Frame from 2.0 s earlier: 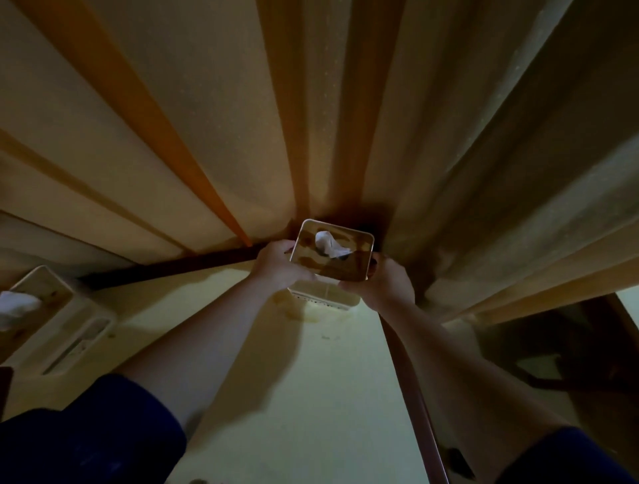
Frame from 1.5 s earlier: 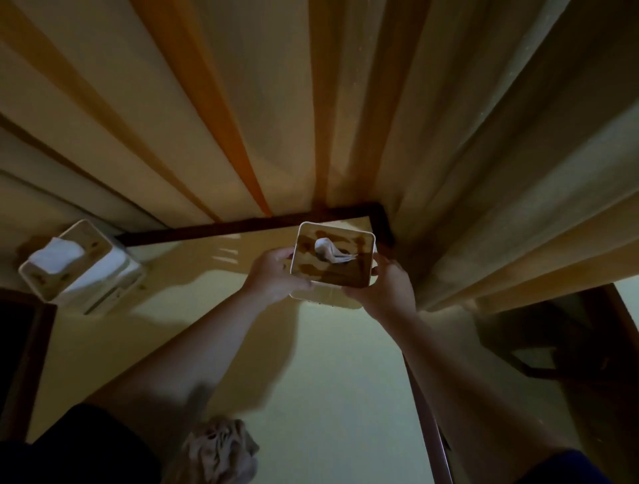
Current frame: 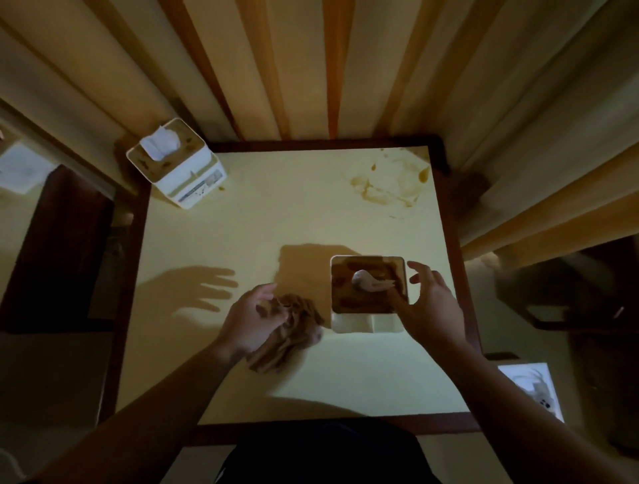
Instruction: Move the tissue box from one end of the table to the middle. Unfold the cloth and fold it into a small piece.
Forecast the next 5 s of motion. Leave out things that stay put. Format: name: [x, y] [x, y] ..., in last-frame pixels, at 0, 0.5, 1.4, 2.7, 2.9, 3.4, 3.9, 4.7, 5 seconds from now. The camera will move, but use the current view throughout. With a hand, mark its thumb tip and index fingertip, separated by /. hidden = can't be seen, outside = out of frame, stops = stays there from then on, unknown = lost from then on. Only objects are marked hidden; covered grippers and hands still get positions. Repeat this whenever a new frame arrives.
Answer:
brown cloth: [288, 331] [286, 333] [199, 380] [212, 307] [202, 254] [242, 331] [245, 329] [248, 324] [256, 322]
left hand: [288, 313]/[278, 285] [282, 310]/[274, 316] [183, 381]/[185, 384] [118, 286]/[123, 279] [98, 269]/[105, 257] [166, 372]/[174, 369] [180, 324]/[179, 317] [199, 307]/[195, 299] [202, 308]/[196, 302]
right hand: [389, 286]/[411, 264] [289, 348]/[290, 351] [198, 386]/[186, 368] [264, 288]/[266, 285] [278, 269]/[272, 257] [278, 386]/[282, 384] [282, 335]/[287, 339] [274, 319]/[283, 318] [209, 339]/[208, 339]

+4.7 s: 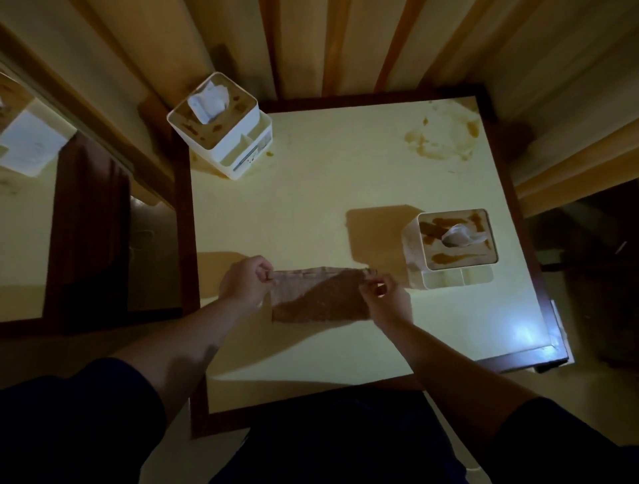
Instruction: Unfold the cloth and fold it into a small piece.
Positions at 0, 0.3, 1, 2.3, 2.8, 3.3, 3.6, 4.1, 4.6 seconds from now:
brown cloth: [321, 295] [328, 292] [321, 300] [337, 298] [340, 298] [338, 300] [348, 310] [416, 318] [485, 334]
left hand: [276, 283]/[271, 276] [279, 284]/[274, 278] [274, 310]/[260, 311] [339, 277]/[331, 280] [357, 266]/[343, 267] [314, 296]/[310, 290] [328, 307]/[324, 304] [420, 329]/[417, 324] [478, 328]/[483, 318]
right hand: [361, 285]/[368, 283] [300, 313]/[298, 314] [283, 346]/[285, 340] [358, 302]/[362, 310] [365, 296]/[382, 299] [361, 309]/[353, 306] [365, 321]/[361, 310] [408, 330]/[414, 292] [501, 331]/[501, 325]

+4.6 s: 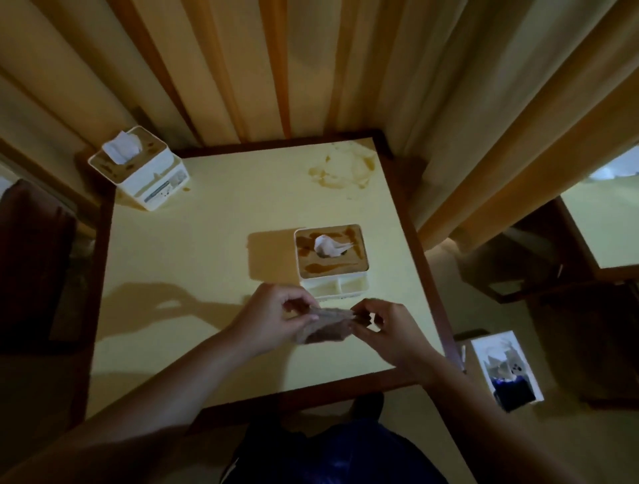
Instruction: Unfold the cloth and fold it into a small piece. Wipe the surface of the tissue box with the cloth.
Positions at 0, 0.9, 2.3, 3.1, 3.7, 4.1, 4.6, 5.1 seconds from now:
brown cloth: [327, 325] [380, 278] [361, 278] [360, 277] [359, 277] [361, 273] [354, 248] [358, 281]
left hand: [315, 318]/[318, 308] [355, 263]/[354, 261] [325, 249]/[333, 251] [340, 251]/[327, 257] [342, 248]/[322, 225] [344, 243]/[319, 225] [343, 252]/[318, 226] [340, 254]/[321, 226]
right hand: [349, 324]/[351, 319] [392, 264]/[399, 267] [360, 257]/[355, 262] [361, 270]/[358, 267] [360, 273]/[354, 267] [361, 248]/[357, 256] [356, 223]/[350, 228] [359, 272]/[356, 272]

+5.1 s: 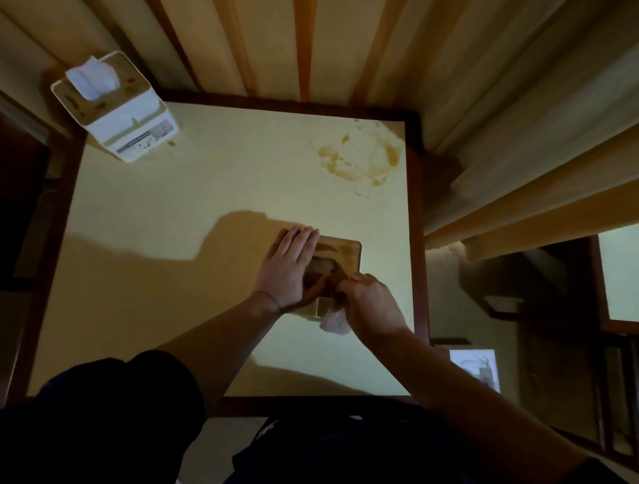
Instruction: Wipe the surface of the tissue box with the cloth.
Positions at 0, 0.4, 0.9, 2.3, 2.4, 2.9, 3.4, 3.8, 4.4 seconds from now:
brown cloth: [337, 309] [346, 274] [339, 308] [339, 310] [342, 301] [346, 292] [341, 312] [348, 276] [341, 313]
left hand: [326, 272]/[312, 231] [324, 272]/[311, 232] [326, 274]/[312, 231] [329, 274]/[312, 230] [329, 274]/[310, 231] [330, 274]/[311, 231] [331, 275]/[312, 230] [331, 276]/[310, 236] [331, 289]/[314, 232]
right hand: [342, 299]/[338, 298] [356, 250]/[344, 252] [344, 289]/[341, 291] [348, 284]/[339, 289] [349, 267]/[343, 274] [350, 267]/[346, 263] [346, 283]/[342, 289] [356, 243]/[354, 246] [349, 288]/[349, 279]

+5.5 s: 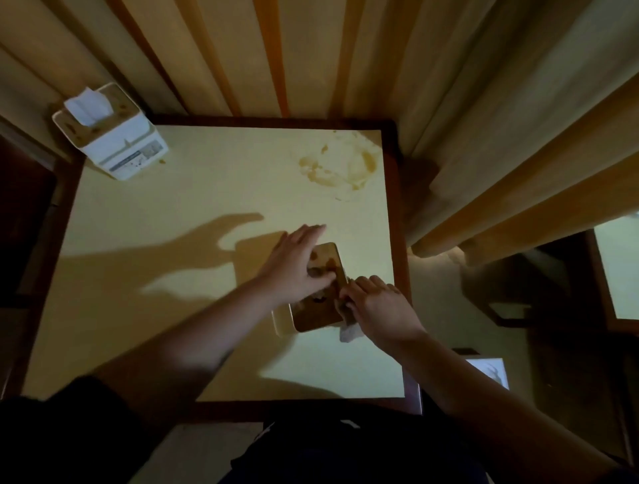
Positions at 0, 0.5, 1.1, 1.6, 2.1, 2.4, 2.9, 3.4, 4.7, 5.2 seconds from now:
brown cloth: [348, 319] [344, 311] [326, 263] [344, 316] [325, 267] [334, 283] [338, 307] [332, 286] [335, 290] [347, 311]
left hand: [336, 277]/[324, 222] [311, 266]/[302, 246] [312, 269]/[302, 247] [312, 268]/[301, 247] [312, 270]/[301, 248] [309, 269]/[301, 247] [312, 269]/[300, 248] [313, 270]/[300, 248] [315, 271]/[303, 248] [319, 273]/[307, 249]
right hand: [345, 302]/[347, 296] [348, 320]/[342, 315] [328, 244]/[319, 243] [348, 329]/[345, 321] [328, 244]/[322, 250] [343, 285]/[338, 281] [338, 283]/[336, 280] [339, 279]/[333, 275] [337, 289]/[334, 288] [339, 287]/[344, 291]

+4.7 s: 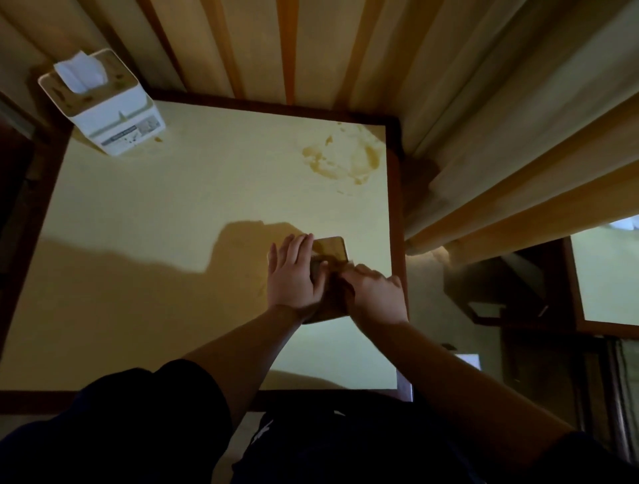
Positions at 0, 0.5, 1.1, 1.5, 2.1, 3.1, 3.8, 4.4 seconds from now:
white tissue box with stained wooden lid: [318, 280] [321, 283] [321, 284] [321, 282] [319, 280] [328, 291] stops
brown cloth: [341, 281] [351, 303] [342, 273] [351, 312] [373, 311] [361, 321] [360, 317] [347, 281]
left hand: [322, 262]/[309, 238] [325, 264]/[313, 240] [325, 268]/[314, 241] [326, 265]/[313, 241] [352, 288]/[279, 266] [337, 293]/[322, 249] [335, 290]/[319, 252] [338, 283]/[315, 255]
right hand: [343, 280]/[340, 279] [345, 279]/[349, 283] [347, 268]/[344, 260] [352, 314]/[347, 309] [384, 304]/[380, 294] [356, 300]/[354, 285] [362, 305]/[362, 306] [353, 275]/[353, 271]

